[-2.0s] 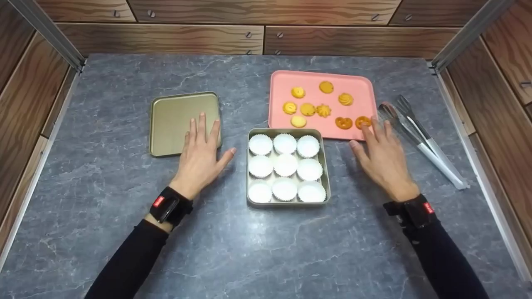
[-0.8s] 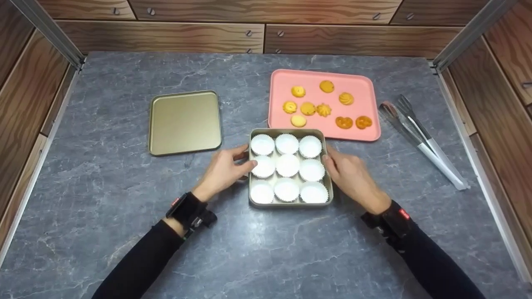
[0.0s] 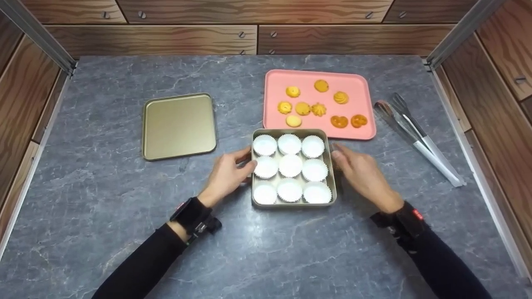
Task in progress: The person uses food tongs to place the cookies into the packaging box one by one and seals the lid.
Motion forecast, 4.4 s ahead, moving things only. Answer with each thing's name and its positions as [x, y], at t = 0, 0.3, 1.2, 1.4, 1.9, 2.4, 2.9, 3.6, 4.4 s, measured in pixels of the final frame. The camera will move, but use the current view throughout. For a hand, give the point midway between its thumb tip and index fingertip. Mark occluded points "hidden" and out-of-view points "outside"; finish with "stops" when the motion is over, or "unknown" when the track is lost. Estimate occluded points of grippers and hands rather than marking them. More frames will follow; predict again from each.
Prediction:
metal food tongs: [417, 139] [417, 139] [417, 138] [418, 139] [422, 140] [418, 133] [374, 126] [339, 120] [331, 120]
right hand: [341, 150] [378, 141] [418, 139] [420, 141] [423, 140] [418, 133] [375, 132] [342, 129] [335, 130]

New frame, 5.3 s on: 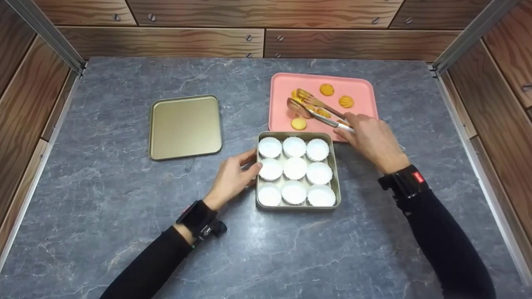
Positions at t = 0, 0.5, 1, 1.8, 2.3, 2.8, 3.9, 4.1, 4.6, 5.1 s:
metal food tongs: [343, 123] [347, 131] [339, 143] [331, 154] [329, 154] [327, 155] [347, 135] [351, 123] [345, 116] [341, 117]
small yellow swirl cookie: [296, 102] [297, 106] [288, 123] [280, 138] [276, 141] [274, 143] [272, 149] stops
right hand: [345, 132] [349, 140] [343, 153] [337, 164] [334, 164] [332, 165] [350, 144] [353, 135] [347, 128] [344, 126]

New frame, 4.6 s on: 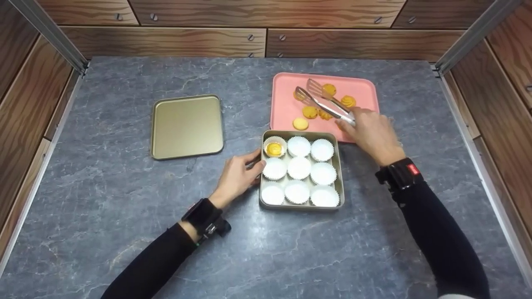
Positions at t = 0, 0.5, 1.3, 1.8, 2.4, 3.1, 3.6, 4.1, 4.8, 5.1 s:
metal food tongs: [347, 116] [343, 117] [338, 117] [338, 118] [347, 121] [353, 135] [357, 147] [356, 156] [356, 164] [354, 164]
small yellow swirl cookie: [300, 95] [300, 95] [302, 94] [300, 95] [304, 93] [308, 105] [309, 115] [308, 128] [302, 142] [301, 144]
right hand: [349, 128] [346, 126] [342, 124] [342, 125] [350, 129] [357, 143] [361, 156] [360, 161] [361, 173] [359, 172]

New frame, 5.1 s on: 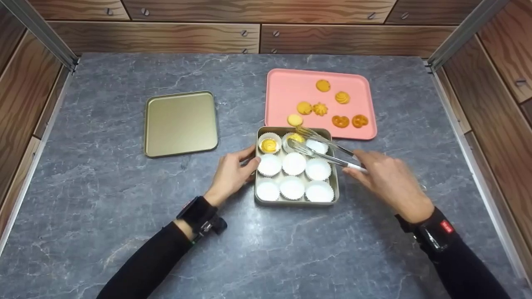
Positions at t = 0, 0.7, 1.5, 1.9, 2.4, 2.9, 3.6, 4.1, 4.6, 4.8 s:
metal food tongs: [348, 159] [346, 159] [358, 131] [362, 125] [368, 123] [374, 120] [367, 132] stops
right hand: [353, 167] [351, 166] [362, 140] [364, 134] [368, 132] [373, 129] [370, 142] [366, 143] stops

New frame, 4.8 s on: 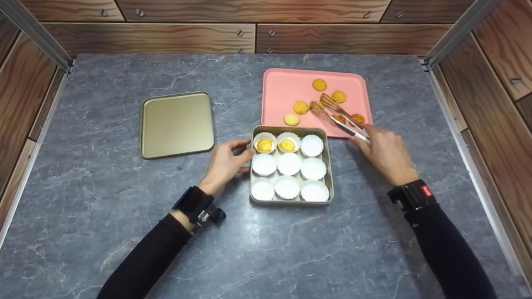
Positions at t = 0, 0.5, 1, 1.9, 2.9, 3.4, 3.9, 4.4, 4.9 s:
metal food tongs: [360, 132] [361, 131] [358, 130] [369, 140] [371, 159] [368, 162] [366, 161] [365, 152] [368, 138]
star-shaped golden cookie: [317, 108] [318, 107] [317, 105] [325, 111] [317, 134] [312, 142] stops
right hand: [361, 139] [361, 139] [357, 133] [370, 144] [374, 166] [371, 167] [368, 164] [367, 156] [369, 144]

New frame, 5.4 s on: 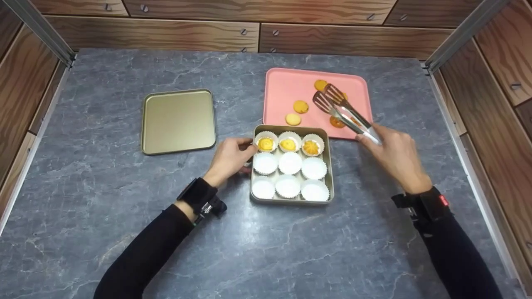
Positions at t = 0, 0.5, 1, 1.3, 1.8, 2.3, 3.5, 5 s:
metal food tongs: [367, 130] [372, 124] [376, 113] [369, 110] [362, 109] [360, 108] [364, 119] [351, 150]
round golden cookie: [321, 86] [321, 86] [321, 86] [321, 86] [321, 86] [325, 79] [326, 91] [299, 119]
right hand: [368, 136] [372, 132] [374, 124] [368, 121] [360, 118] [358, 116] [364, 127] [355, 156]

